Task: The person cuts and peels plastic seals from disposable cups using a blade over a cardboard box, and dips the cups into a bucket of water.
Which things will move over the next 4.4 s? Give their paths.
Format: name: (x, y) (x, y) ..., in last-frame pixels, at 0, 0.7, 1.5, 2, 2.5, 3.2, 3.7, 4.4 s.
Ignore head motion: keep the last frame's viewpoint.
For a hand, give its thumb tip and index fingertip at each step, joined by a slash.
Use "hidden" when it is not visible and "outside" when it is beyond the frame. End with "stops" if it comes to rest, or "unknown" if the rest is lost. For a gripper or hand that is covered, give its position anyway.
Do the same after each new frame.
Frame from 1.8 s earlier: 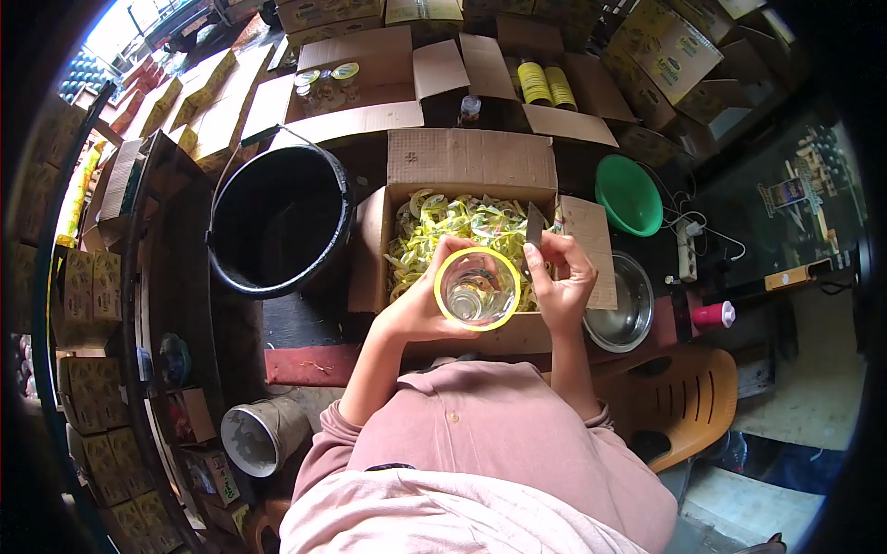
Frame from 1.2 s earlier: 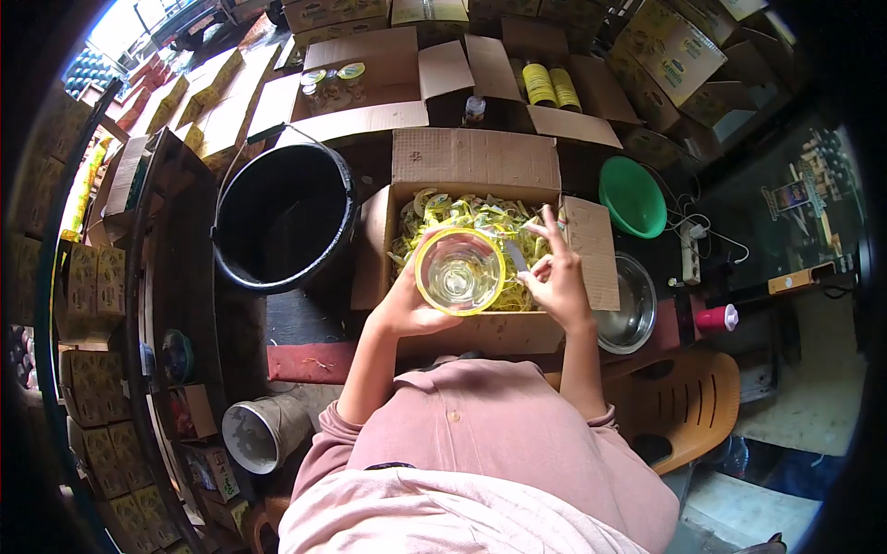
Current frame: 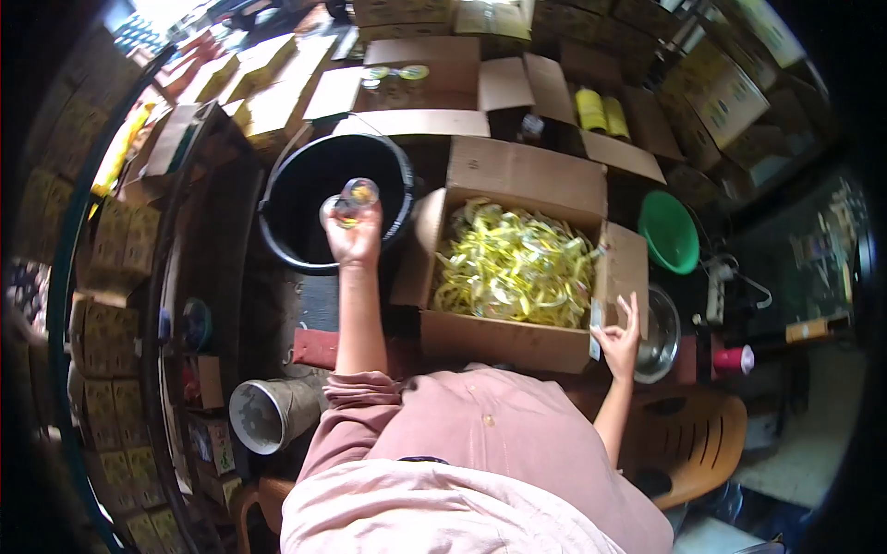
clear plastic cup with yellow rim: (355, 202) (349, 209) (350, 218) (352, 214) (359, 218) (393, 209) (371, 190) (531, 117)
flat metal blade: (596, 332) (613, 274) stops
left hand: (332, 203)/(341, 190) (326, 206)/(347, 191) (326, 208)/(357, 190) (328, 201)/(358, 191) (334, 203)/(371, 197) (371, 207)/(371, 190) (308, 304)/(361, 261) (330, 210)/(320, 206)
right hand: (594, 330)/(635, 294) (610, 277)/(640, 256) (367, 179)/(363, 166) (366, 174)/(364, 173) (407, 161)/(410, 160) (442, 223)/(437, 204) (399, 208)/(391, 179) (541, 107)/(547, 92)

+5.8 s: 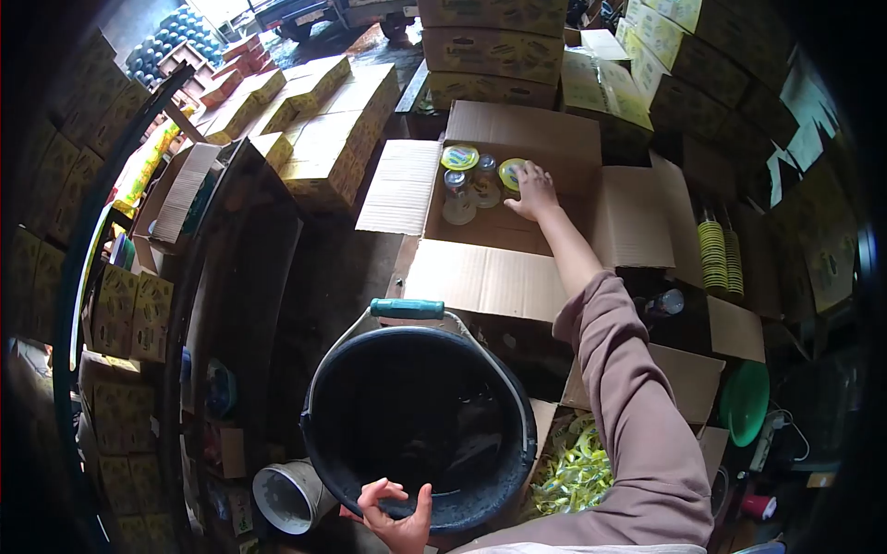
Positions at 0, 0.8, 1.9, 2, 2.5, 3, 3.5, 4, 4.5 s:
flat metal blade: (687, 483) (687, 483) (687, 483) (687, 483) (687, 483) (687, 483) (690, 481) (605, 509) (410, 535)
clear plastic cup with yellow rim: (514, 177) outside outside outside outside (394, 485) (393, 487) (413, 505) (408, 526)
left hand: (426, 489)/(385, 481) outside outside outside outside/(356, 540) (408, 474)/(392, 449) (417, 479)/(398, 453) (441, 500)/(419, 475) (434, 521)/(427, 494)
right hand: (512, 202)/(513, 167) (586, 553)/(624, 516) (692, 505)/(694, 501) (693, 514)/(696, 510) (715, 526)/(715, 520) (703, 511)/(706, 509) (684, 493)/(686, 494) (604, 533)/(618, 523) outside/(428, 553)

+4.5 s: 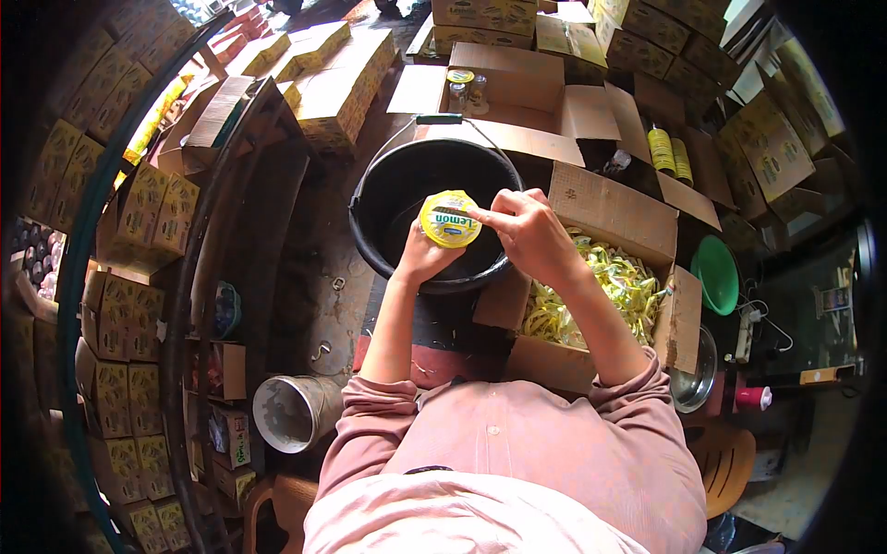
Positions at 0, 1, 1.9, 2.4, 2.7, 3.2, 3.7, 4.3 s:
flat metal blade: (455, 211) (460, 213) (460, 198) (458, 200) (461, 205) (475, 223) (568, 298) (594, 366)
clear plastic cup with yellow rim: (449, 223) (450, 222) (450, 212) (451, 214) (453, 214) (460, 218) (438, 229) (432, 204)
left hand: (465, 243)/(461, 204) (469, 241)/(461, 205) (471, 232)/(444, 191) (470, 231)/(444, 191) (471, 231)/(446, 193) (473, 233)/(451, 195) (457, 246)/(462, 209) (441, 215)/(453, 204)
right hand: (499, 224)/(471, 214) (515, 227)/(487, 219) (486, 218)/(472, 203) (483, 222)/(471, 206) (488, 227)/(474, 211) (506, 242)/(492, 229) (578, 324)/(582, 300) (595, 388)/(605, 372)

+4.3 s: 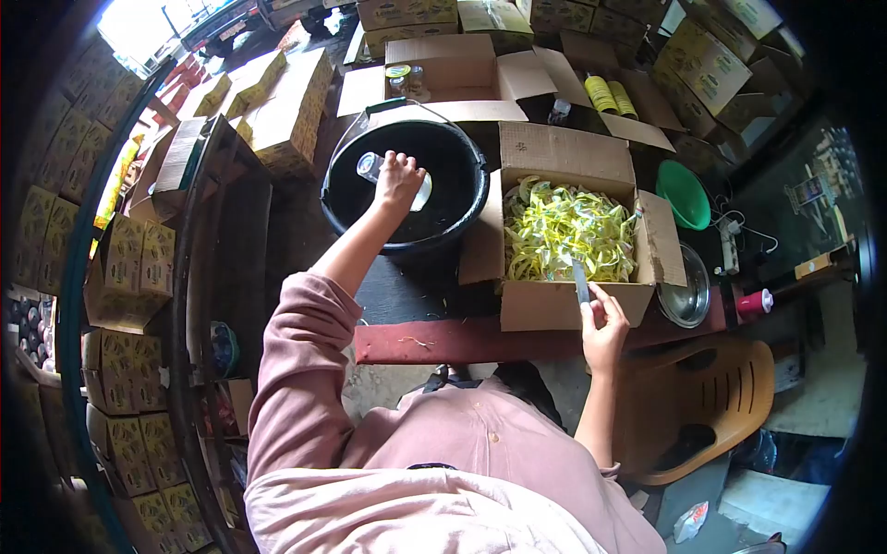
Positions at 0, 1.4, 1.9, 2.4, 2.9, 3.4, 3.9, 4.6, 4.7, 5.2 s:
flat metal blade: (581, 283) (578, 283) (571, 279) (572, 274) (579, 282) (606, 285) (667, 294) (688, 276) (680, 268) (635, 240)
clear plastic cup with yellow rim: (395, 179) (365, 157) (354, 145) (349, 140) (367, 185) (372, 218) (395, 188) (415, 170) (405, 193) (389, 223)
left hand: (405, 187)/(414, 175) (374, 163)/(385, 155) (364, 151)/(375, 142) (357, 164)/(373, 124) (375, 197)/(355, 161) (359, 229)/(362, 204) (379, 227)/(371, 198) (407, 197)/(402, 161) (391, 221)/(384, 192) (385, 232)/(375, 208)
right hand: (589, 303)/(593, 286) (582, 302)/(587, 287) (576, 299)/(581, 282) (577, 296)/(582, 281) (583, 305)/(588, 287) (610, 309)/(617, 291) (663, 312)/(672, 297) (686, 294)/(688, 280) (679, 287)/(679, 273) (647, 257)/(648, 236)

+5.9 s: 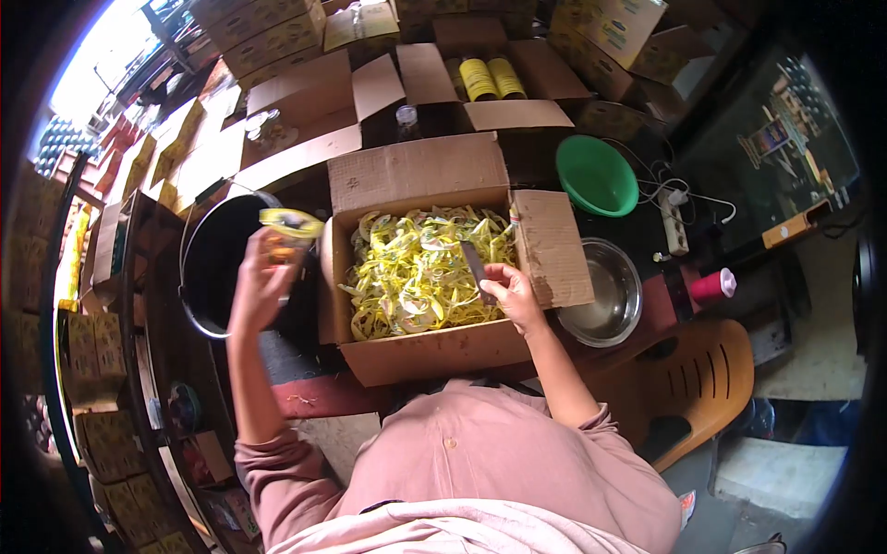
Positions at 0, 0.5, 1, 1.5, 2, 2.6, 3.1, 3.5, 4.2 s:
flat metal blade: (475, 266) (447, 261) (442, 262) (447, 267) (455, 274) (449, 271) (464, 273) (466, 290) (473, 270)
clear plastic cup with yellow rim: (287, 241) (424, 280) (422, 280) (428, 278) (447, 301) (442, 288) (455, 302) (459, 330) (456, 290)
left hand: (290, 268)/(279, 230) (439, 312)/(406, 252) (433, 310)/(399, 253) (439, 312)/(408, 258) (451, 338)/(446, 276) (442, 330)/(432, 255) (468, 340)/(466, 295) (453, 372)/(494, 338) (469, 328)/(460, 269)
right hand: (480, 281)/(478, 271) (488, 264)/(477, 255) (487, 272)/(475, 261) (483, 274)/(474, 264) (476, 277)/(465, 262) (486, 263)/(468, 243) (486, 274)/(465, 251) (479, 282)/(465, 261) (487, 262)/(470, 238)

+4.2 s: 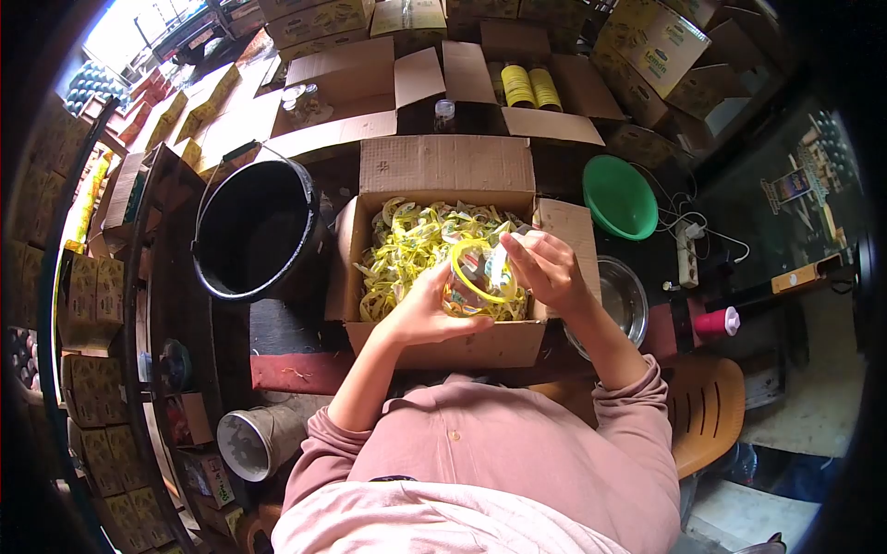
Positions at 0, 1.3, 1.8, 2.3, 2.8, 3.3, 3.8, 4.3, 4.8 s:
flat metal blade: (496, 263) hidden (513, 254) (461, 273) (404, 299) (369, 284) (370, 242) (379, 250) (380, 247)
clear plastic cup with yellow rim: (475, 281) (452, 304) (436, 259) (382, 280) (337, 300) (331, 290) (335, 265) (335, 268) (346, 283)
left hand: (484, 321)/(482, 262) (434, 355)/(481, 314) (449, 298)/(430, 235) (401, 320)/(371, 240) (367, 331)/(330, 267) (362, 317)/(311, 262) (362, 297)/(317, 243) (358, 300)/(318, 238) (365, 313)/(330, 254)
right hand: (510, 259)/(500, 231) (532, 260)/(504, 207) (512, 280)/(515, 264) (453, 300)/(463, 280) (395, 323)/(406, 309) (366, 307)/(368, 297) (373, 268)/(369, 257) (379, 273)/(378, 259) (385, 273)/(378, 258)

